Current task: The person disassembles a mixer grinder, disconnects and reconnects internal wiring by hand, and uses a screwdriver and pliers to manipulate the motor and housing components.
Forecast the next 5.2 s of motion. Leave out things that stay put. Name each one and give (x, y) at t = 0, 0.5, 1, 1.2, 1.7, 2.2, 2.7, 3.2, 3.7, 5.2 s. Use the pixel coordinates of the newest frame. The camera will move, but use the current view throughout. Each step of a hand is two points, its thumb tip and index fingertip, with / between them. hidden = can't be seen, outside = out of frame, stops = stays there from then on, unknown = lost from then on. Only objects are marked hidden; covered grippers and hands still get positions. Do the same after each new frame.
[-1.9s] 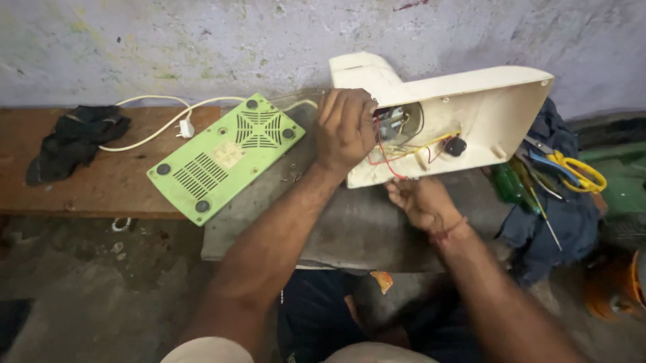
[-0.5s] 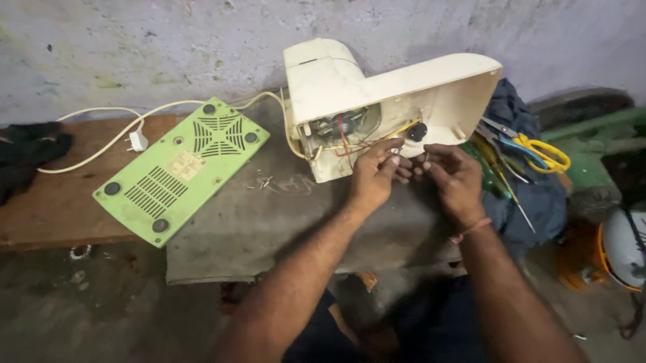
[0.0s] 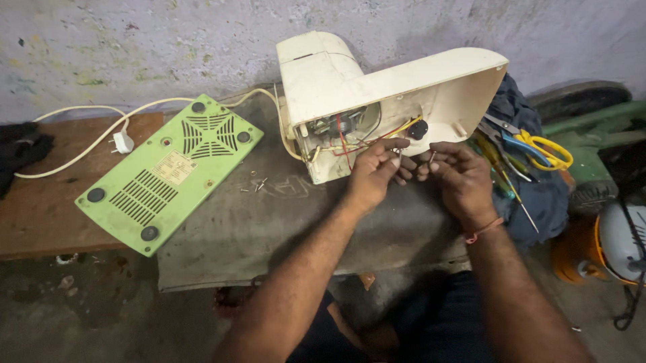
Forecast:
green vented base plate: (170, 172) (170, 172) (170, 172) (170, 172) (170, 172) (170, 172) (170, 172) (170, 172) (170, 172) (137, 158)
small thin metal piece: (432, 156) (436, 157) (433, 157) (423, 163) (421, 165) (421, 166) (417, 171) (418, 165) stops
small short metal piece: (400, 154) (408, 157) (408, 160) (408, 159) (416, 162) hidden hidden hidden hidden hidden
left hand: (399, 160)/(407, 145) (408, 167)/(412, 146) (408, 165)/(414, 147) (414, 166)/(411, 152) (414, 167)/(415, 163) (415, 169)/(416, 165) (414, 172)/(414, 156) (292, 196)/(284, 188) (274, 185)/(267, 176) (225, 161)/(211, 139)
right hand: (434, 165)/(433, 147) (437, 165)/(438, 149) (439, 164)/(437, 149) (429, 167)/(424, 150) (425, 172)/(426, 160) (425, 172)/(426, 166) stops

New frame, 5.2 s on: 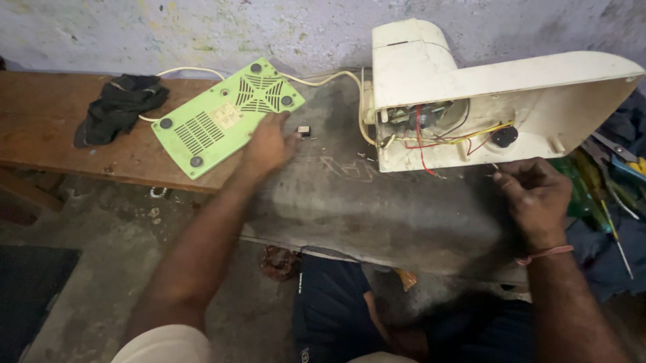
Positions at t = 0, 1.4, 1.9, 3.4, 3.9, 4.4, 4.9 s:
white mixer grinder housing: (485, 103) (485, 103) (485, 103) (479, 91) (471, 85) stops
yellow-handled screwdriver: (608, 219) (608, 219) hidden (599, 202) outside (461, 190) (475, 189)
small black and white switch: (304, 131) (357, 154) hidden hidden (330, 156) stops
small thin metal piece: (497, 167) (499, 169) (492, 167) (480, 183) stops
left hand: (294, 136)/(286, 114) (370, 164)/(370, 151) (340, 164)/(351, 158) (465, 99)/(469, 61) (522, 138)/(532, 84) (476, 190)/(478, 198) (447, 163)/(438, 143)
right hand: (501, 176)/(505, 173) (503, 178)/(508, 173) (497, 176)/(502, 172) (612, 242)/(628, 242) outside (472, 240)/(501, 205) (492, 231)/(499, 211)

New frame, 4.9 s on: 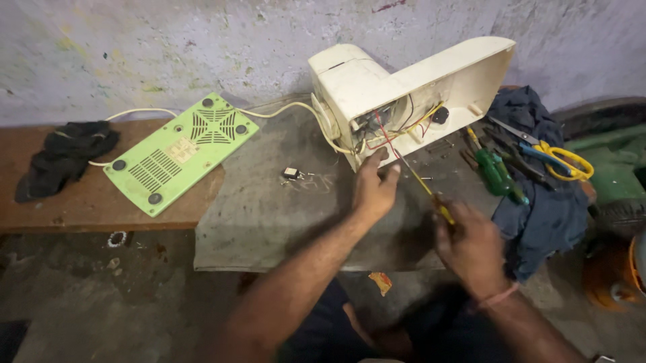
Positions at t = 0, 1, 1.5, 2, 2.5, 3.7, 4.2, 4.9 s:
yellow-handled screwdriver: (420, 182) (410, 160) (409, 159) (409, 161) (460, 175) (430, 141) stops
blue-handled pliers: (530, 153) (530, 153) (530, 153) (530, 153) (530, 153) (542, 131) (435, 167) (431, 163)
left hand: (395, 163)/(384, 146) (395, 150)/(391, 144) (393, 151)/(390, 142) (392, 150)/(388, 139) (393, 145)/(391, 140) (395, 153)/(390, 143) stops
right hand: (440, 216)/(442, 197) (424, 196)/(424, 183) (423, 197)/(424, 181) (420, 192)/(424, 180) (464, 192)/(467, 179) (555, 155)/(537, 155) (468, 187)/(440, 178) (437, 200)/(442, 181)

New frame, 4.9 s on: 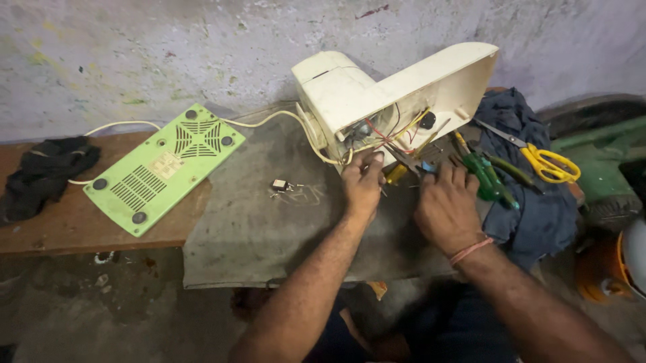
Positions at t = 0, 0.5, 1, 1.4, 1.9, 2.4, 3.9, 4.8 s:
blue-handled pliers: (420, 168) (443, 163) (401, 153) (400, 155) (397, 155) (396, 155) hidden (516, 141)
left hand: (379, 157)/(378, 151) (372, 158)/(374, 147) (380, 156)/(379, 145) (384, 158)/(379, 142) (384, 158)/(381, 144) (382, 159)/(380, 147) (394, 167)/(393, 156) (385, 164)/(382, 153)
right hand: (427, 205)/(432, 186) (449, 209)/(450, 186) (406, 182)/(415, 167) (402, 185)/(410, 172) (399, 190)/(406, 173) (398, 182)/(405, 169) (495, 149)/(513, 137) (422, 183)/(422, 171)

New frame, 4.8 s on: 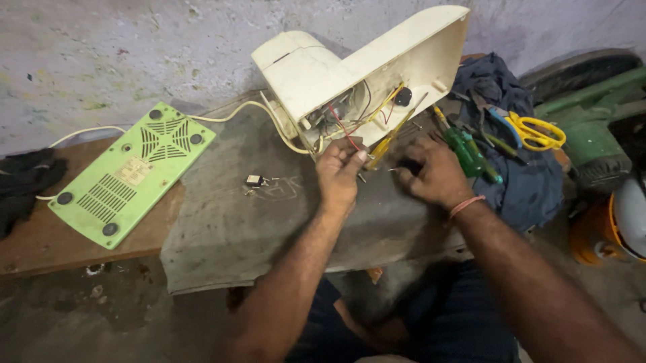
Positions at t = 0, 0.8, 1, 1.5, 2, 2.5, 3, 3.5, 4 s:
white mixer grinder housing: (356, 81) (356, 81) (360, 84) (371, 63) (360, 57) (361, 55) (360, 50) (361, 50) (363, 46)
small thin metal piece: (394, 169) (394, 163) (397, 164) (398, 166) (398, 168) (405, 162) (410, 169) (411, 162) (408, 149)
left hand: (363, 154)/(360, 142) (367, 166)/(356, 144) (360, 107)/(356, 75) (307, 45)/(310, 34) (296, 26)/(299, 14) (297, 26)/(298, 18) (295, 22)/(292, 12) (295, 21)/(292, 10) (300, 18)/(298, 2)
right hand: (402, 171)/(402, 158) (399, 168)/(407, 158) (401, 168)/(408, 158) (404, 168)/(408, 162) (403, 175)/(407, 162) (410, 170)/(417, 163) (418, 176)/(415, 164) (421, 167)/(424, 160) (421, 158)/(418, 149)

